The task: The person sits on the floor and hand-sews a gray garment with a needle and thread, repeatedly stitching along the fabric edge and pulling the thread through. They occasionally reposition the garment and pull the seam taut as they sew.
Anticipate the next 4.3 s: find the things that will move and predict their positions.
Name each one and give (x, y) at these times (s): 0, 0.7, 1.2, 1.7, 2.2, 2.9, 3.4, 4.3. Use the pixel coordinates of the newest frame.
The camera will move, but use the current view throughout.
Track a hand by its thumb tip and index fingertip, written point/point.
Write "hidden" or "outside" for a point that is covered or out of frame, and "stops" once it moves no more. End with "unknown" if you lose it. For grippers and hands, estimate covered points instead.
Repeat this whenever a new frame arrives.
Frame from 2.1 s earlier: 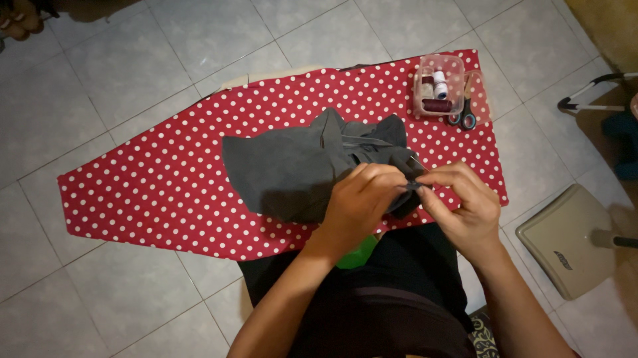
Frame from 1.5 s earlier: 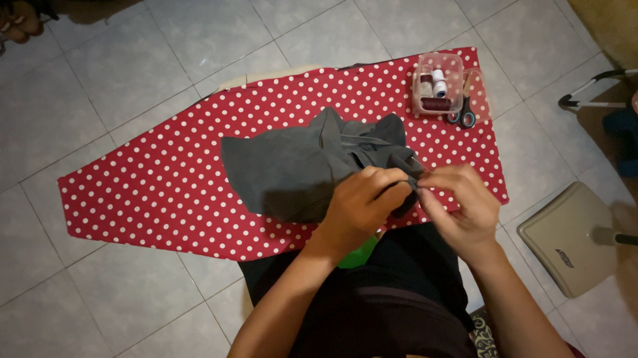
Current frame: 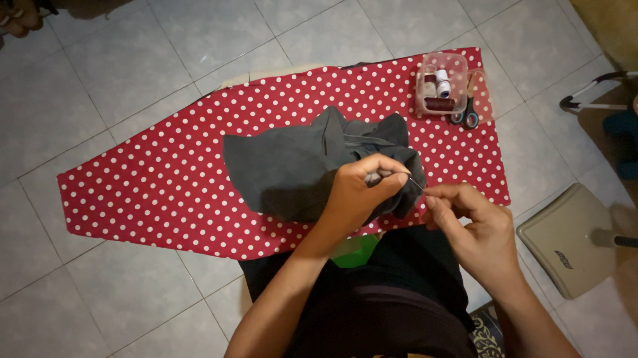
sewing needle with thread: (417, 185) (421, 190) (419, 188) (417, 187) (415, 185) (403, 179) (396, 178) (393, 163)
left hand: (402, 179)/(406, 177) (405, 189)/(413, 176) (407, 212)/(415, 191) (409, 199)/(413, 185) (405, 182)/(407, 178) (395, 173)/(396, 166) (385, 171)/(389, 167) (382, 160)/(382, 156)
right hand: (432, 202)/(427, 195) (430, 201)/(425, 196) (423, 201)/(417, 196) (424, 198)/(424, 193) (456, 183)/(451, 166) (457, 159)/(450, 172) (479, 155)/(469, 148) (405, 192)/(399, 179)

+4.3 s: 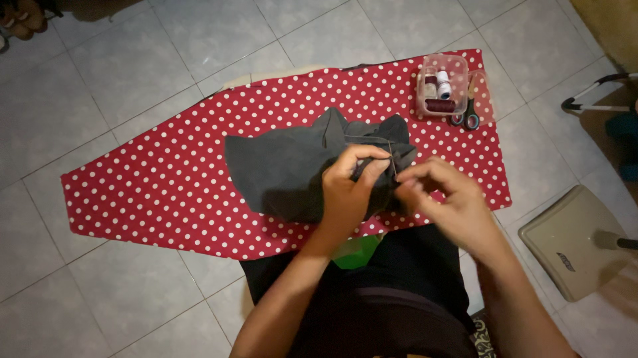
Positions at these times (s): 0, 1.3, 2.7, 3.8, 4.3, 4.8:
sewing needle with thread: (393, 164) (405, 174) (425, 188) (406, 171) (410, 166) (408, 159)
left hand: (382, 160)/(381, 156) (389, 167)/(395, 166) (409, 191)/(419, 185) (390, 171)/(397, 169) (396, 176)/(401, 172) (393, 174)/(394, 170)
right hand: (404, 193)/(399, 180) (412, 182)/(412, 186) (426, 169)/(426, 168) (400, 207)/(435, 165) (427, 168)/(419, 149) (417, 166)/(413, 162)

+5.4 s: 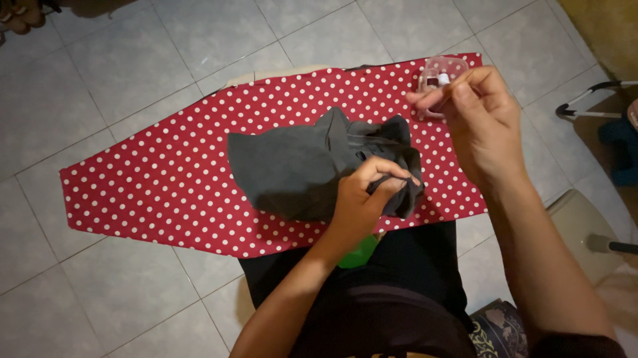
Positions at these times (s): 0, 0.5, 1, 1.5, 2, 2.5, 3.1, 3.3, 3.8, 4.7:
sewing needle with thread: hidden hidden (413, 152) (432, 148) (425, 139) (430, 146) hidden hidden hidden hidden
left hand: (399, 179)/(403, 176) (400, 184)/(401, 182) (395, 181)/(399, 177) (400, 179)/(401, 176) (407, 185)/(406, 183) (409, 187)/(409, 184) (400, 181)/(398, 178) (402, 183)/(401, 177) (395, 189)/(382, 170) (399, 176)/(401, 168)
right hand: (463, 85)/(453, 87) (445, 101)/(445, 99) (423, 192)/(405, 174) (453, 146)/(443, 156) (447, 146)/(437, 158) (455, 156)/(445, 170) (485, 135)/(493, 121) (453, 155)/(445, 147) (427, 180)/(429, 169) (421, 172)/(426, 164)

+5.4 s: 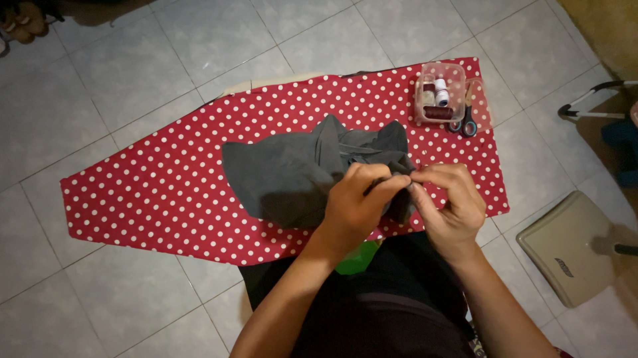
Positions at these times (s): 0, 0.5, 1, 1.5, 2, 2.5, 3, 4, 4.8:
left hand: (393, 193)/(404, 178) (394, 180)/(396, 173) (394, 182)/(397, 172) (397, 182)/(401, 172) (394, 199)/(404, 182) (410, 217)/(408, 197) (410, 201)/(404, 187) (408, 194)/(405, 187) (395, 185)/(395, 184)
right hand: (411, 183)/(421, 175) (439, 178)/(432, 165) (425, 198)/(422, 184) (427, 195)/(424, 184) (424, 200)/(422, 193) (423, 200)/(420, 197) (423, 196)/(422, 191) (419, 197)/(419, 190) (461, 188)/(447, 178)

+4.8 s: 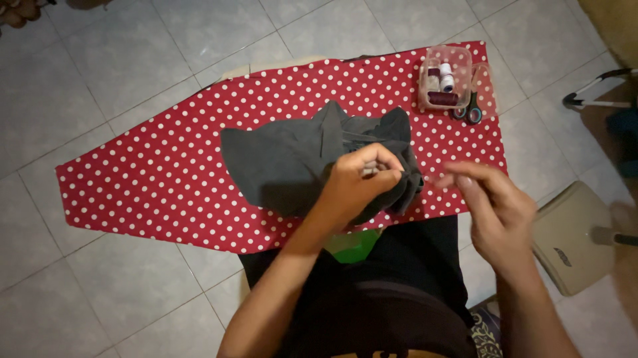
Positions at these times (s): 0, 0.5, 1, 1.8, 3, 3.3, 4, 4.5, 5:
gray garment: (317, 161) (315, 162) (318, 165) (327, 167) (331, 167) (331, 169) (322, 172) (324, 172) (328, 177)
left hand: (396, 175)/(396, 174) (404, 177)/(401, 166) (375, 172)/(372, 160) (311, 168)/(288, 149) (339, 174)/(323, 161) (345, 137)/(342, 135) (356, 168)/(356, 150) (329, 109)/(332, 126) (343, 144)/(340, 139)
right hand: (464, 179)/(449, 168) (417, 176)/(416, 168) (436, 159)/(438, 153) (446, 149)/(449, 143) (421, 180)/(422, 177) (424, 177)/(425, 172) (420, 192)/(414, 185) (432, 170)/(432, 166) (434, 173)/(437, 169)

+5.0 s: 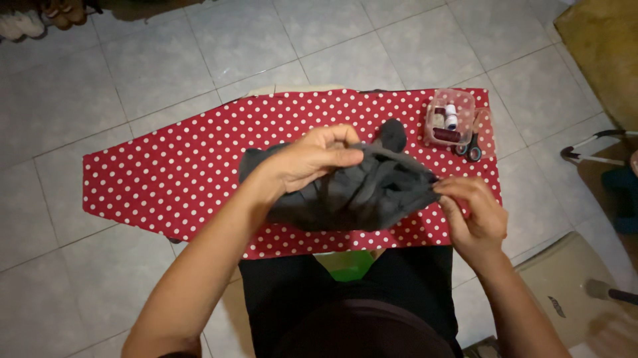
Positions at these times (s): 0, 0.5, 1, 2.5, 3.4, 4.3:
gray garment: (341, 186) (354, 174) (355, 178) (347, 181) (342, 174) (336, 173)
left hand: (359, 156)/(357, 152) (364, 109)/(351, 97) (353, 134)/(351, 117) (388, 174)/(395, 160) (395, 171)/(406, 175) (392, 156)/(410, 171)
right hand: (441, 194)/(444, 190) (465, 176)/(465, 172) (471, 177)/(472, 172) (440, 187)/(440, 183) (432, 193)/(433, 182) (420, 190)/(430, 171)

